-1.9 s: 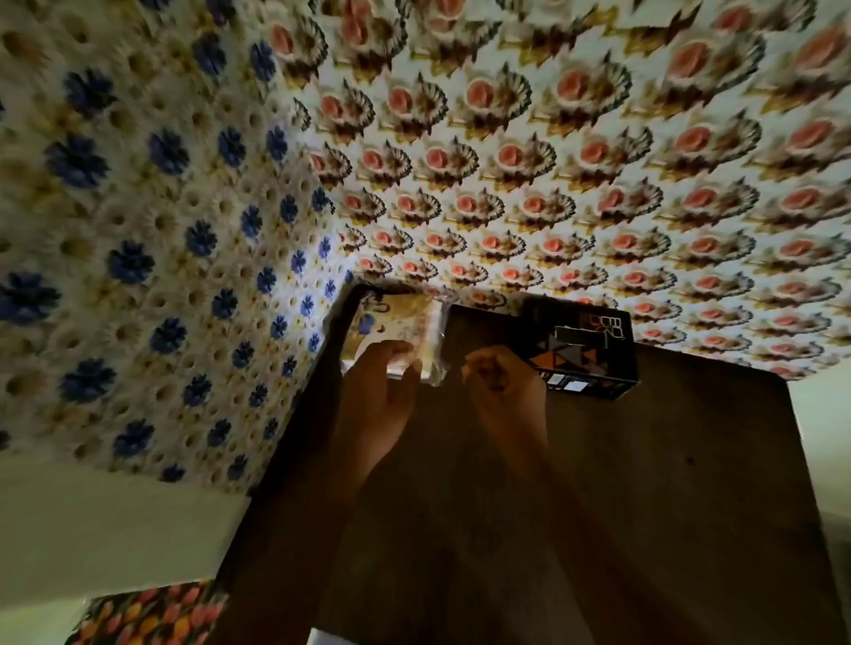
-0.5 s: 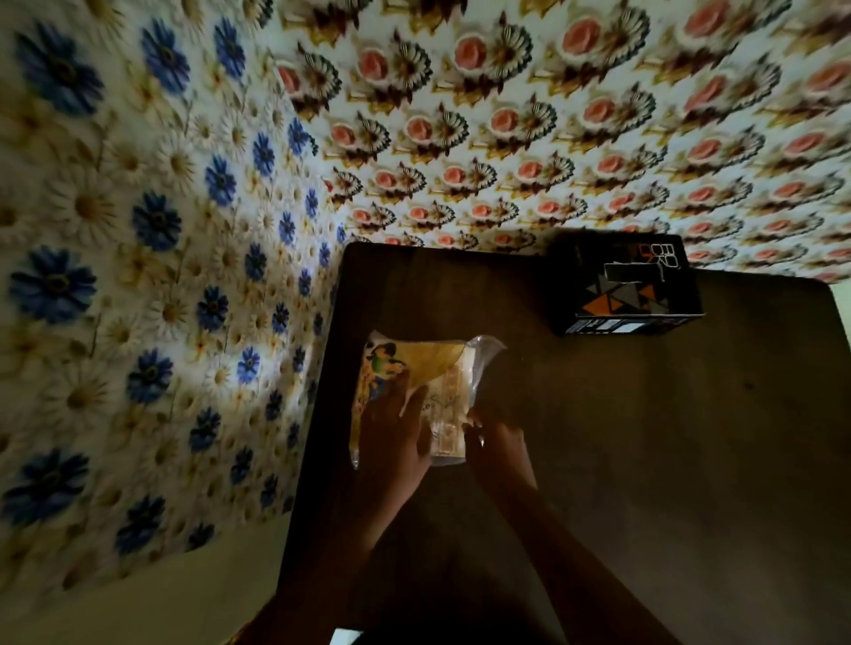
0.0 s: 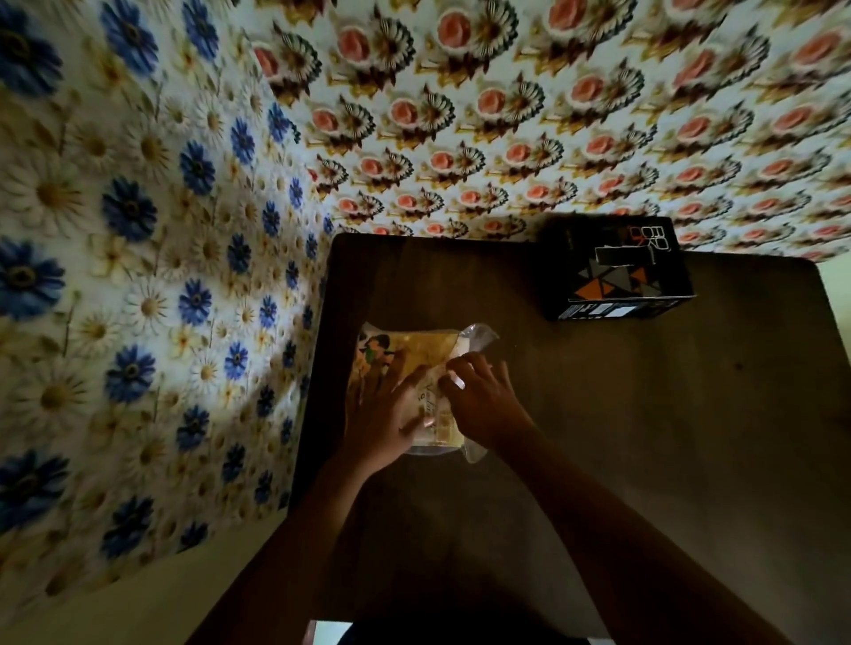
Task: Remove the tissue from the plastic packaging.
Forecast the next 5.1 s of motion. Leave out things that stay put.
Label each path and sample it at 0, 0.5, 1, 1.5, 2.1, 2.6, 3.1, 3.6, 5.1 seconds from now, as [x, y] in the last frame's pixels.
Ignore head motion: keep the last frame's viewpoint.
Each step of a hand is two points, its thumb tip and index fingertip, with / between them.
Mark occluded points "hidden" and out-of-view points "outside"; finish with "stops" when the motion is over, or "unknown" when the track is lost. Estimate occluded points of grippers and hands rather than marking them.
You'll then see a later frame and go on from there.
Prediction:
clear and yellow plastic packaging: [418, 386] [420, 388] [429, 388] [431, 387] [429, 391] [424, 390] [434, 403] [437, 411] [425, 412]
stack of white tissues with orange border: [418, 391] [417, 391] [420, 388] [421, 388] [422, 391] [418, 392] [428, 404] [429, 410] [581, 433]
left hand: [436, 412]/[424, 362] [435, 415]/[423, 361] [436, 417]/[421, 362] [436, 417]/[423, 363] [440, 415]/[423, 362] [397, 382]/[346, 357] [400, 395]/[377, 374] [386, 384]/[386, 372] [438, 432]/[412, 383]
right hand: [462, 401]/[449, 381] [487, 380]/[476, 373] [535, 397]/[530, 391] [496, 408]/[490, 401] [460, 401]/[467, 398] [462, 383]/[472, 387] [440, 402]/[464, 381] [437, 415]/[459, 392] [605, 442]/[605, 420]

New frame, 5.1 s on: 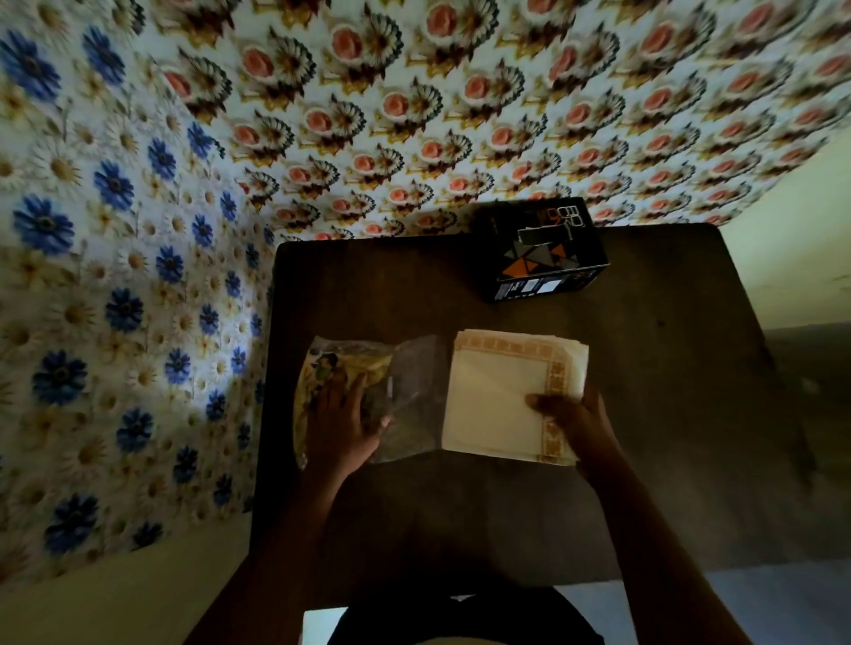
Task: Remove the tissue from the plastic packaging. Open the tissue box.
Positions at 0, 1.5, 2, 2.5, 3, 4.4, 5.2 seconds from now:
stack of white tissues with orange border: [513, 396] [561, 415] [560, 422] stops
black tissue box with orange triangles: [541, 250] [541, 250] [542, 247] [536, 254] [539, 252] [540, 252] [565, 246]
left hand: [391, 417]/[363, 375] [541, 422]/[517, 395] [530, 257]/[503, 229] [525, 263]/[503, 237] [538, 259]/[510, 232] [525, 259]/[499, 235] [584, 231]/[568, 228]
right hand: [535, 401]/[534, 382] [605, 393]/[605, 381] [618, 241]/[609, 256] [604, 248]/[592, 242] [605, 248]/[594, 245] [628, 262]/[630, 216] [626, 265]/[669, 216]

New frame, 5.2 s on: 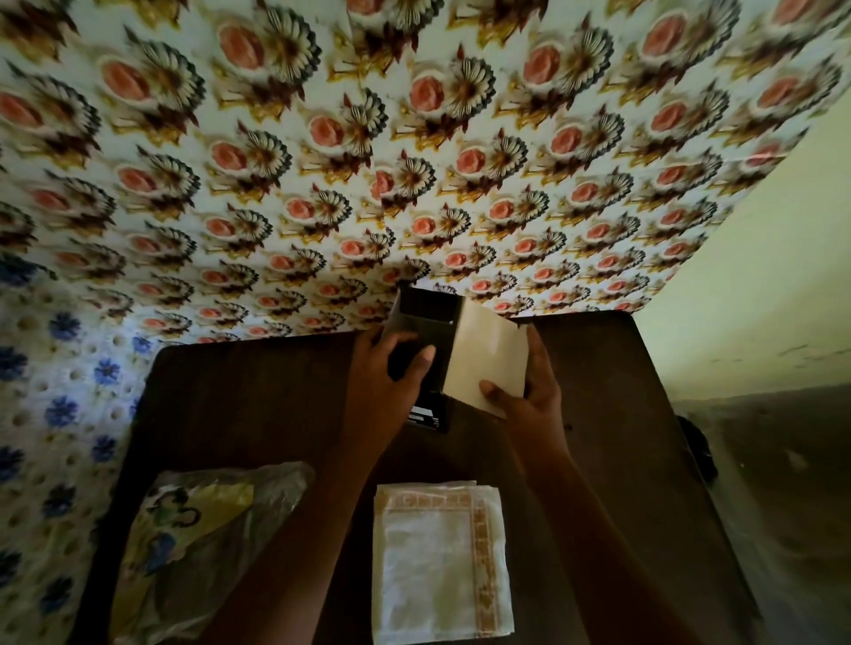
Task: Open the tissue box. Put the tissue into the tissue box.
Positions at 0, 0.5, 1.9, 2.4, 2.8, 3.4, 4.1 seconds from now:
stack of white tissues with orange border: [441, 563] [441, 563] [441, 563] [441, 563] [441, 563] [443, 571] [444, 639]
black tissue box with orange triangles: [432, 356] [434, 356] [413, 397] [417, 407] [424, 428] stops
left hand: [430, 350]/[420, 343] [386, 377]/[408, 352] [388, 432]/[359, 370] [400, 448]/[341, 390] [366, 521]/[354, 505] [421, 562]/[378, 552] outside/[391, 588]
right hand: [484, 384]/[529, 328] [456, 403]/[448, 330] [444, 433]/[469, 366] [452, 458]/[484, 397] [495, 506]/[507, 492] [469, 561]/[494, 532] outside/[474, 615]

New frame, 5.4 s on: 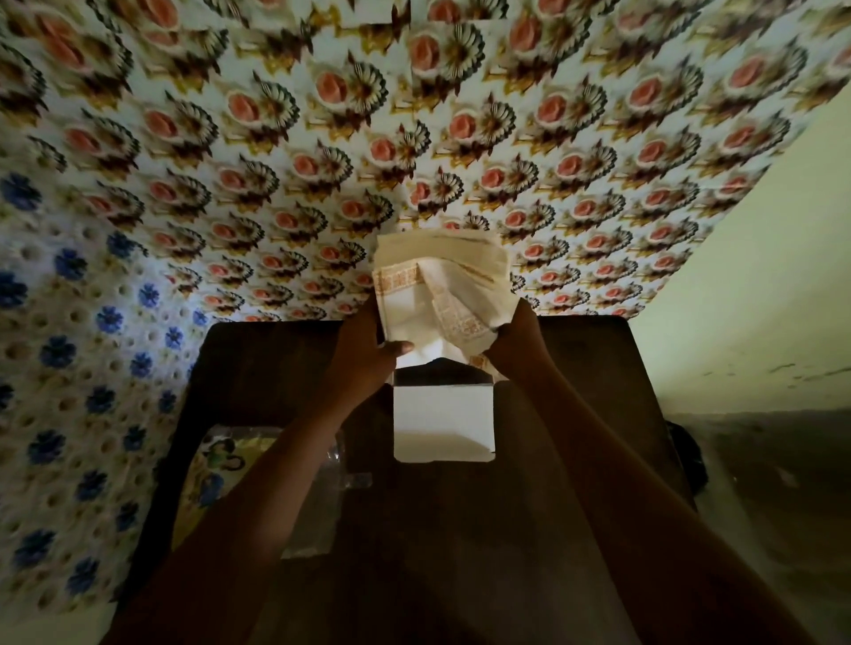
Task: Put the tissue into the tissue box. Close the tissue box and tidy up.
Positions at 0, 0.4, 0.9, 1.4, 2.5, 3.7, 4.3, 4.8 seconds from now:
stack of white tissues with orange border: [443, 297] [453, 307] [437, 317] [443, 324] [450, 352] stops
left hand: [414, 341]/[400, 295] [423, 353]/[408, 305] [419, 364]/[403, 340] [435, 373]/[416, 328] [442, 385]/[427, 329] [399, 359]/[369, 348] [382, 409]/[414, 371] [424, 394]/[423, 338]
right hand: [453, 321]/[472, 291] [470, 332]/[486, 308] [447, 350]/[464, 314] [462, 354]/[473, 304] [471, 374]/[466, 326] [504, 360]/[527, 337] [490, 390]/[475, 364] [485, 391]/[488, 324]

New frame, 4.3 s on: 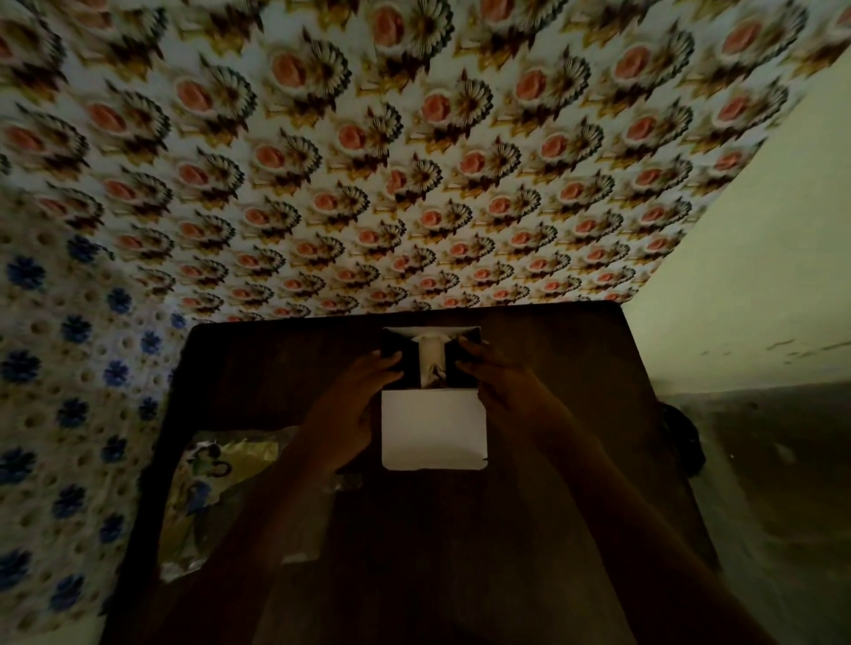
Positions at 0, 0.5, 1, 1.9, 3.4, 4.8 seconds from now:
stack of white tissues with orange border: [431, 359] [431, 359] hidden hidden [426, 334] [421, 316]
black tissue box with orange triangles: [432, 379] [432, 374] [435, 370] [433, 366] [426, 351] [423, 329]
left hand: [367, 410]/[399, 370] [407, 396]/[404, 337] [408, 355]/[394, 323] [410, 353]/[392, 317] [401, 381]/[377, 349] [311, 465]/[304, 449]
right hand: [477, 387]/[461, 361] [471, 390]/[471, 319] [470, 368]/[473, 312] [463, 365]/[463, 308] [473, 341]/[468, 336] [388, 442]/[385, 433]

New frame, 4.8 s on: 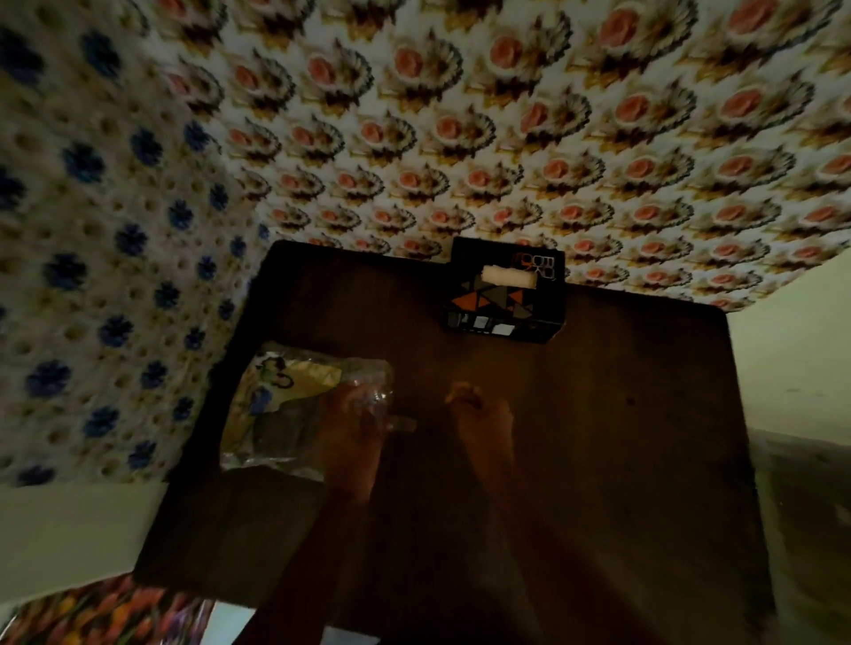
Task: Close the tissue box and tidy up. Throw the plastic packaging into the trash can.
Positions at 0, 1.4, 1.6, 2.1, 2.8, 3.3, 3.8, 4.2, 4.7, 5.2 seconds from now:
clear and yellow plastic packaging: [303, 411] [372, 405] [376, 412] [392, 425] [691, 555] outside outside outside [738, 471] [696, 476]
left hand: [377, 399]/[371, 382] [362, 419]/[350, 391] [360, 437]/[360, 413] [378, 442]/[376, 421] [632, 538]/[643, 526] outside outside outside [699, 481]/[681, 472] [686, 473]/[662, 462]
right hand: [454, 397]/[451, 387] [398, 432]/[393, 402] [398, 439]/[388, 404] [400, 440]/[402, 419] [670, 569]/[692, 555] outside outside outside [738, 481]/[735, 481] [700, 468]/[705, 457]

